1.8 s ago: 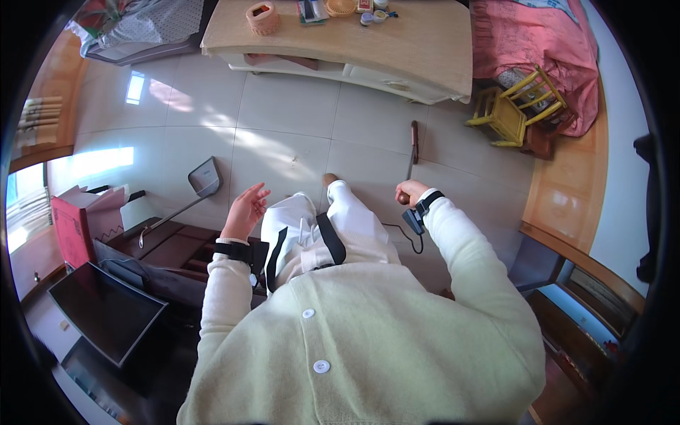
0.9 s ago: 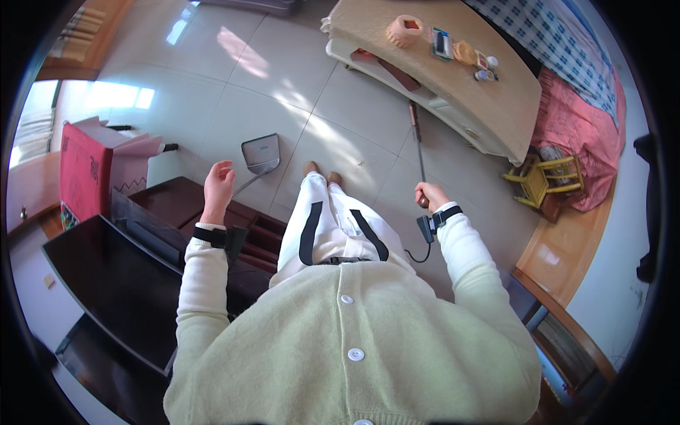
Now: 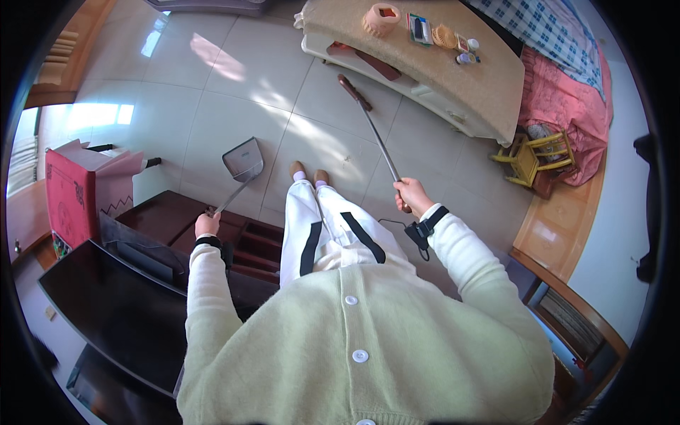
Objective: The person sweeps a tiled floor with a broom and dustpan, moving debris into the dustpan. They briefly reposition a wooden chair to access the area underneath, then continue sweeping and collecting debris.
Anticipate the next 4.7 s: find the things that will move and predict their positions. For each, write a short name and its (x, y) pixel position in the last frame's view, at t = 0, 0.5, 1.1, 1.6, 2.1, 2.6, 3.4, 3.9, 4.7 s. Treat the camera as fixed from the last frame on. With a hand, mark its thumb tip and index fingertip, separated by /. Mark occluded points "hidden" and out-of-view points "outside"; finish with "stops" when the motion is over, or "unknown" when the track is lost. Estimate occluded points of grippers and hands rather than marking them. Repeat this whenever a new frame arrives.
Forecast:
brown broom with metal handle: (376, 134) (373, 131) (387, 151) (365, 157) (357, 190) (346, 198) (343, 187) (326, 182) (301, 162)
gray long-handled dustpan: (244, 169) (250, 166) (277, 128) (271, 117) (273, 119) (304, 128) (317, 138) (311, 134) (286, 119)
left hand: (218, 214)/(212, 219) (213, 203)/(208, 202) (216, 135)/(214, 133) (201, 127)/(202, 122) (219, 112)/(220, 107) (278, 115)/(275, 115) (324, 124)/(320, 121) (296, 121)/(292, 120) (269, 96)/(269, 97)
right hand: (395, 184)/(397, 189) (390, 177)/(389, 177) (382, 208)/(388, 199) (351, 197)/(350, 192) (331, 240)/(336, 236) (310, 231)/(316, 228) (307, 228)/(314, 226) (311, 247)/(312, 239) (268, 200)/(279, 199)

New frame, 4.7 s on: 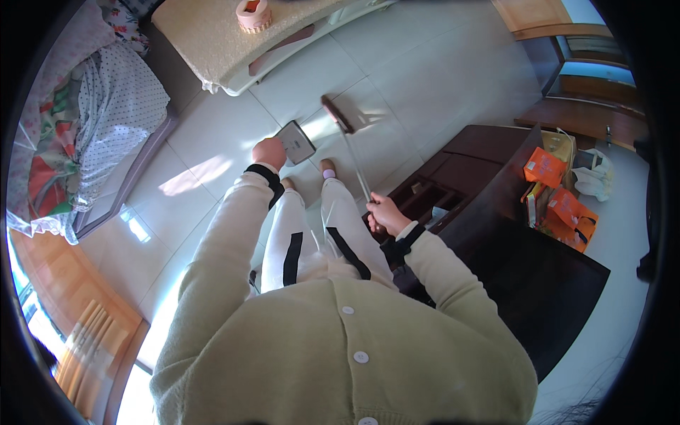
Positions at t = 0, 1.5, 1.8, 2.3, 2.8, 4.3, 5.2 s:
brown broom with metal handle: (353, 158) (314, 180) (316, 161) (259, 212) (243, 224) (208, 212) (204, 213)
gray long-handled dustpan: (292, 145) (233, 201) (227, 203) (226, 199) (211, 215) (192, 269) (147, 273)
left hand: (277, 151)/(276, 151) (212, 223)/(212, 223) (210, 217)/(210, 217) (213, 201)/(214, 201) (202, 230)/(204, 229) (187, 287)/(189, 287) (151, 305)/(152, 302)
right hand: (369, 205)/(371, 195) (355, 221)/(354, 212) (337, 207)/(335, 205) (293, 245)/(295, 246) (291, 249)/(287, 241) (241, 229)/(247, 213) (231, 233)/(230, 234)

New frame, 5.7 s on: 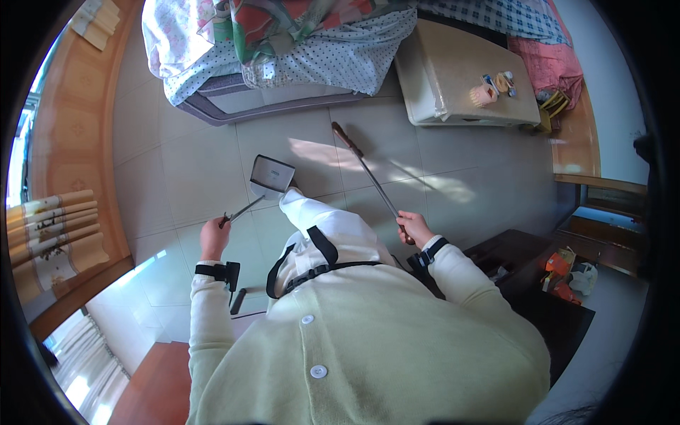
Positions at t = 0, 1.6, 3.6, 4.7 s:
brown broom with metal handle: (371, 176) (362, 250) (225, 167) (190, 207)
gray long-handled dustpan: (268, 182) (233, 205) (121, 188) (122, 159)
left hand: (228, 223)/(226, 223) (166, 225)/(166, 219) (97, 218)/(99, 216) (103, 168)/(105, 168)
right hand: (399, 220)/(399, 210) (341, 268)/(340, 267) (217, 202)/(228, 198) (175, 236)/(175, 237)

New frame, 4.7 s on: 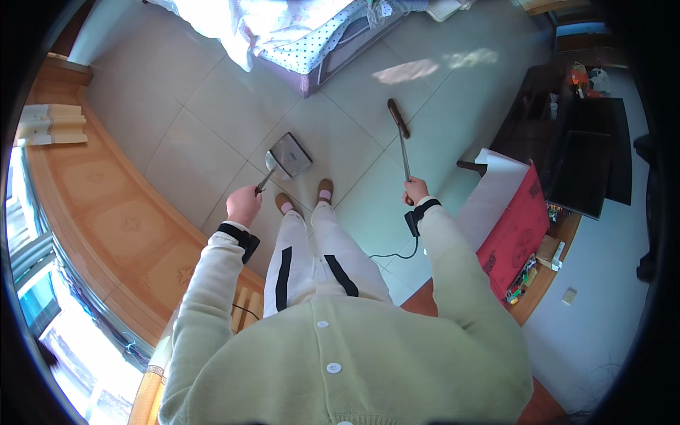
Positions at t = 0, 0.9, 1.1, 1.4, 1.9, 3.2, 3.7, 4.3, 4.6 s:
brown broom with metal handle: (404, 148) (380, 166) (357, 177) (336, 181) (351, 160) (331, 177) (293, 179) (195, 201) (209, 193)
gray long-handled dustpan: (283, 161) (298, 156) (297, 156) (289, 160) (269, 176) (222, 202) (203, 198) (192, 200) (184, 204)
left hand: (258, 194)/(257, 194) (273, 169)/(271, 170) (275, 167)/(273, 169) (273, 174)/(271, 176) (250, 190)/(249, 190) (210, 230)/(210, 230) (193, 219)/(194, 220) (189, 212)/(190, 214) (176, 227)/(178, 228)
right hand: (404, 185)/(404, 187) (388, 217)/(389, 206) (376, 231)/(377, 219) (381, 226)/(375, 218) (372, 212)/(371, 203) (351, 207)/(353, 202) (309, 212)/(315, 204) (223, 221)/(229, 218) (246, 214)/(252, 209)

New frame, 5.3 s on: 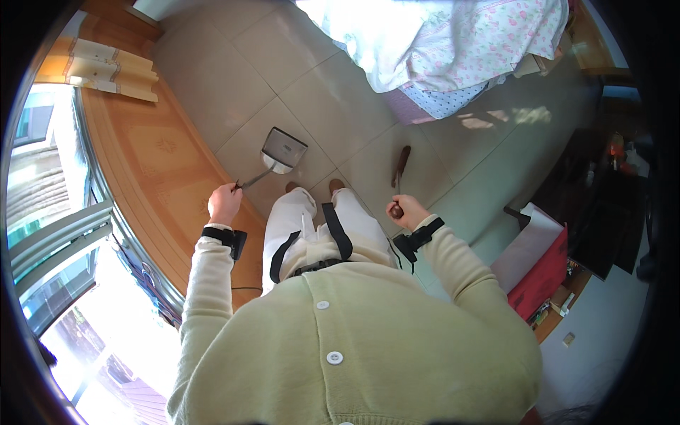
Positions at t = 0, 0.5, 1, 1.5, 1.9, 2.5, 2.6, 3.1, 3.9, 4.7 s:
brown broom with metal handle: (399, 178) (290, 111) (251, 65) (294, 48) (224, 12) outside outside (181, 10) (232, 49) (176, 15)
gray long-handled dustpan: (279, 156) (234, 102) (196, 85) (190, 56) (176, 42) (159, 37) (161, 37) (178, 55) (257, 104) (219, 74)
left hand: (239, 189)/(236, 188) (194, 130)/(196, 132) (170, 114)/(171, 116) (154, 88)/(154, 92) (147, 76)/(147, 80) (146, 64)/(146, 68) (151, 64)/(151, 69) (202, 62)/(203, 70) (306, 79)/(314, 89) (261, 67)/(268, 74)
right hand: (393, 199)/(398, 201) (288, 131)/(293, 133) (270, 90)/(274, 90) (290, 63)/(292, 61) (219, 25)/(222, 24) outside outside outside (226, 28)/(223, 29) outside

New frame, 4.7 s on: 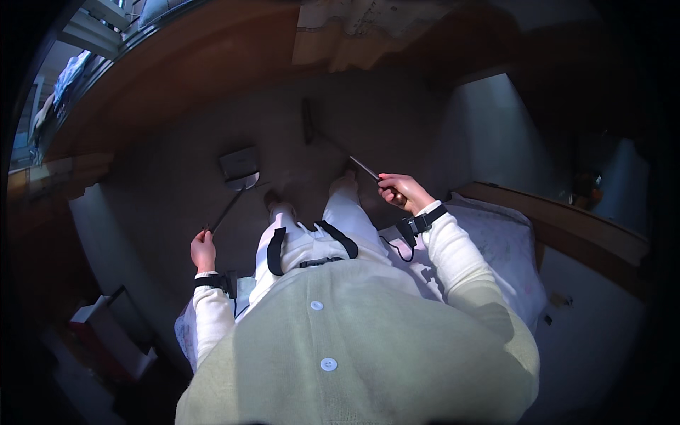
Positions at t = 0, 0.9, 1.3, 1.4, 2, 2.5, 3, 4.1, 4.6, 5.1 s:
brown broom with metal handle: (344, 152) (429, 148) (410, 151) (428, 150) (495, 128) (481, 118) (492, 133) (528, 143) (544, 138) (535, 110)
gray long-handled dustpan: (241, 175) (325, 140) (334, 141) (342, 139) (421, 118) (436, 111) (441, 113) (499, 125) (513, 119) (518, 112)
left hand: (210, 231)/(207, 232) (281, 190)/(273, 191) (295, 181)/(285, 180) (305, 176)/(295, 176) (392, 130)/(382, 129) (409, 118)/(400, 116) (417, 115)/(408, 113) (487, 116)/(480, 112) (501, 108)/(495, 104) (510, 103)/(505, 100)
right hand: (385, 181)/(385, 176) (451, 180)/(448, 176) (445, 174)/(445, 175) (461, 173)/(461, 174) (513, 157)/(512, 157) (497, 144)/(496, 146) (509, 163)/(509, 163) (536, 163)/(538, 165) (548, 156)/(546, 156) (540, 129)/(541, 131)

